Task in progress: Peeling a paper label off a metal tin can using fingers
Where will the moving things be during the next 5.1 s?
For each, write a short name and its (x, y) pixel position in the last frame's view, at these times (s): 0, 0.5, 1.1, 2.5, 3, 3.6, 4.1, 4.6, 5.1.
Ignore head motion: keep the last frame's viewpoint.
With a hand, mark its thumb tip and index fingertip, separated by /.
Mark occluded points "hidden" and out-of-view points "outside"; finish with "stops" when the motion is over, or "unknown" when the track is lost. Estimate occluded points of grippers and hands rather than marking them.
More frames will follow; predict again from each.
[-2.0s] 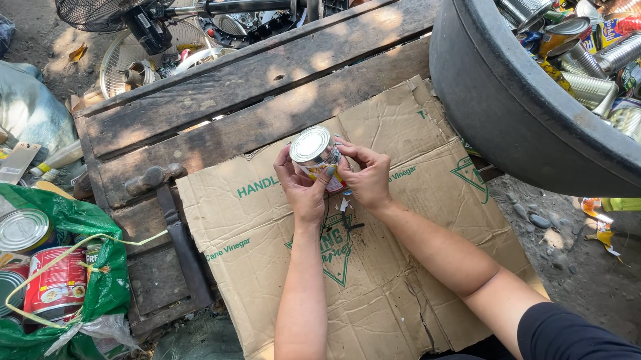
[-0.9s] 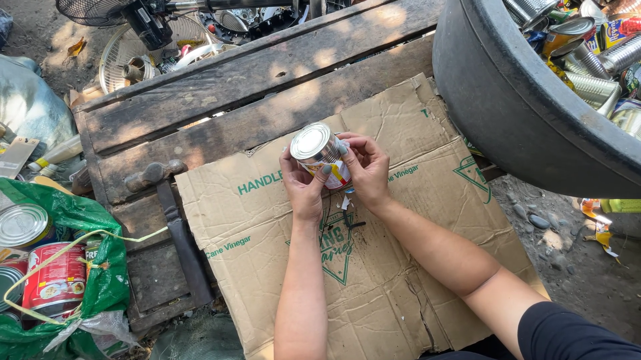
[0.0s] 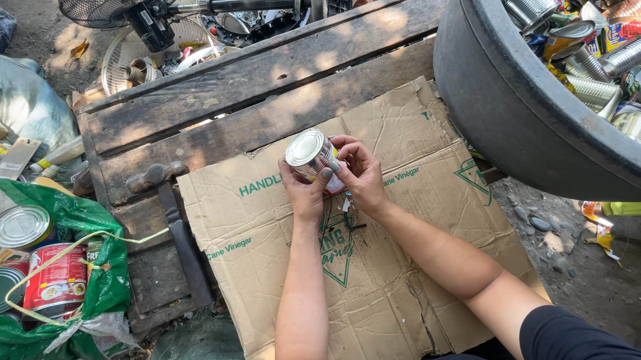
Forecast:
left hand: (336, 170)/(300, 150) (320, 162)/(295, 149) (319, 161)/(298, 153) (318, 160)/(304, 151) (333, 165)/(309, 150) (330, 163)/(309, 151) (325, 161)/(308, 152) (321, 159)/(307, 148) (325, 163)/(304, 149)

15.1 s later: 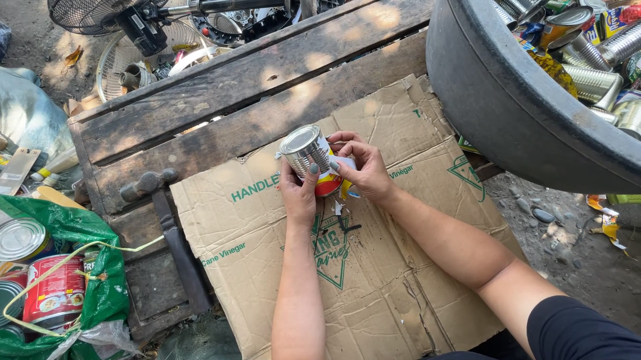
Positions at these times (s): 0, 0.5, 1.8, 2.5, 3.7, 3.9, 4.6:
left hand: (320, 164)/(307, 151) (320, 165)/(305, 150) (325, 166)/(301, 146) (323, 167)/(296, 146) (312, 166)/(293, 149) (313, 165)/(290, 149) (325, 172)/(300, 147)
right hand: (329, 165)/(339, 165) (328, 168)/(339, 160) (332, 161)/(341, 158) (332, 160)/(341, 158) (337, 152)/(346, 154) (337, 151)/(345, 150) (322, 174)/(331, 142)

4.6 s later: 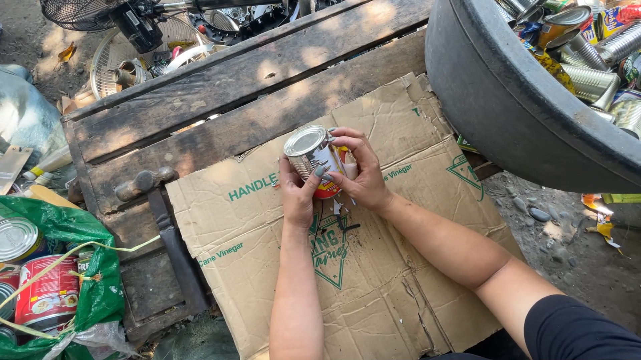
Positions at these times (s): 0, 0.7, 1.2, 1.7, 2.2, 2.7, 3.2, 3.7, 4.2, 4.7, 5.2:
small ribbed tin can: (314, 160) (316, 161) (317, 161) (316, 169) (315, 171) (321, 171) (321, 172) (324, 174) stops
red, yellow and white paper label: (339, 165) (339, 167) (339, 169) (334, 171) (330, 175) (333, 180) stops
left hand: (324, 171)/(298, 146) (321, 169)/(293, 146) (313, 165)/(297, 148) (304, 165)/(296, 145) (303, 168)/(295, 148) (317, 166)/(301, 145) (312, 164)/(299, 144) (309, 163)/(303, 144) (317, 167)/(308, 147) (315, 165)/(307, 148) (318, 167)/(312, 149)
right hand: (321, 174)/(330, 141) (325, 166)/(330, 148) (327, 167)/(332, 158) (320, 176)/(329, 150) (328, 161)/(330, 153) (336, 149)/(335, 155) (336, 150)/(339, 155) (337, 153)/(339, 157) (333, 156)/(334, 154) (334, 157)/(334, 155) (336, 154)/(338, 157)

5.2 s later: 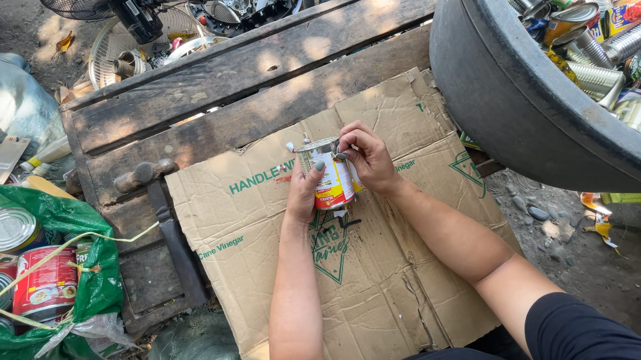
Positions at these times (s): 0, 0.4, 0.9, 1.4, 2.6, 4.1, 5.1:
small ribbed tin can: (324, 173) (325, 172) (322, 171) (317, 162) (311, 159) (305, 157) (307, 156)
left hand: (321, 163)/(314, 144) (317, 163)/(315, 147) (312, 161)/(315, 149) (338, 175)/(305, 143) (324, 171)/(292, 140) (325, 169)/(287, 143) (306, 162)/(288, 139)
right hand: (340, 150)/(341, 153) (341, 151)/(343, 153) (341, 152)/(343, 156) (338, 150)/(344, 155) (333, 162)/(340, 161) (334, 156)/(344, 167) (331, 163)/(346, 169)

